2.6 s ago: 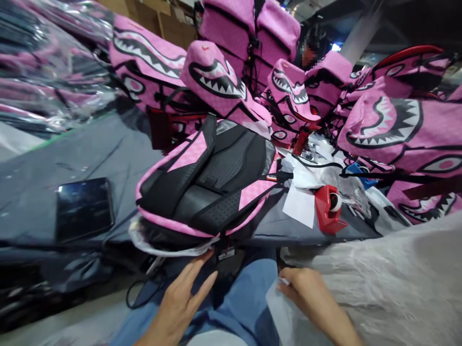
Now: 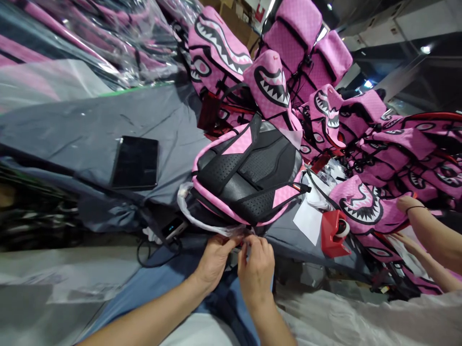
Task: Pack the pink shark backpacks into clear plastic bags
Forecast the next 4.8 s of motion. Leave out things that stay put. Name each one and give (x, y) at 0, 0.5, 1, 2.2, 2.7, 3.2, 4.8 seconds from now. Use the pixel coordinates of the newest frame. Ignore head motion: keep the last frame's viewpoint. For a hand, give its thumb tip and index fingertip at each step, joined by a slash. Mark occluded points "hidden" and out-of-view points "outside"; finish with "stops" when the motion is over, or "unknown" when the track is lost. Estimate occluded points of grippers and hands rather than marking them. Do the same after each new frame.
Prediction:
white tissue paper wrap: (237, 242) (239, 243) hidden hidden hidden hidden (242, 254)
right hand: (249, 243)/(244, 241) (254, 233)/(250, 234) (239, 244)/(241, 241) (310, 240)/(308, 238) (346, 241)/(343, 247) (325, 242)/(320, 255) (252, 231)/(251, 248)

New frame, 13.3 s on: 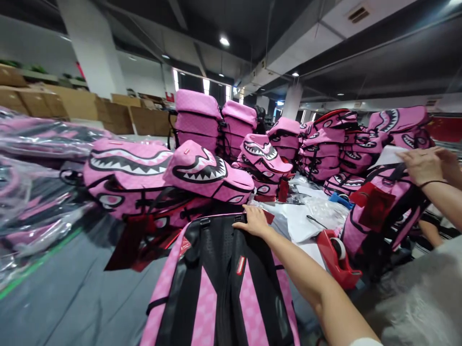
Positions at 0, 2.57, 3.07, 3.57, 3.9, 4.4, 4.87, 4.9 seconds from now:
pink and black shark backpack: (222, 284) hidden hidden (225, 279) (220, 308) (222, 298) stops

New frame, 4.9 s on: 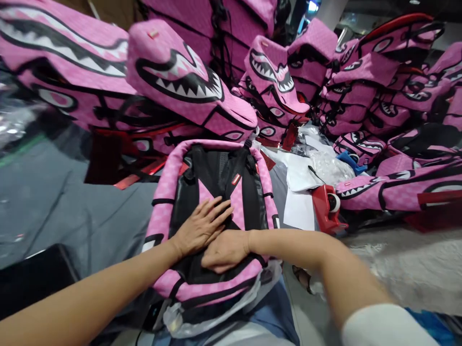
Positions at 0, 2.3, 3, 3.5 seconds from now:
pink and black shark backpack: (213, 221) (216, 201) stops
large clear plastic bag: hidden (307, 149) (259, 187) (273, 212)
left hand: (221, 223)/(232, 208) (218, 207)/(227, 192) (234, 208)/(236, 194) (247, 234)/(229, 244)
right hand: (209, 275)/(211, 272) (303, 146)/(302, 149) (273, 209)/(268, 215) (294, 209)/(287, 220)

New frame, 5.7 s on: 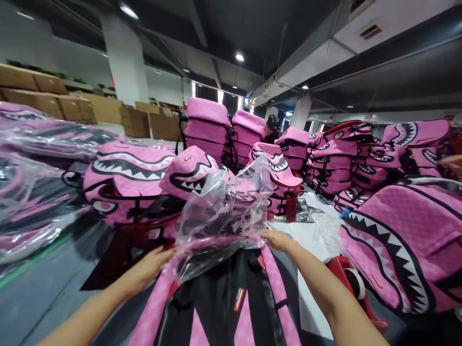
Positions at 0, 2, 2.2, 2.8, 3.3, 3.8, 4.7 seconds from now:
pink and black shark backpack: (220, 298) (220, 298) (220, 298) (220, 298) (220, 298) (220, 298) (230, 299)
large clear plastic bag: (224, 216) outside outside outside outside outside outside
right hand: (262, 234)/(264, 240) (309, 317)/(307, 321) outside outside outside outside outside

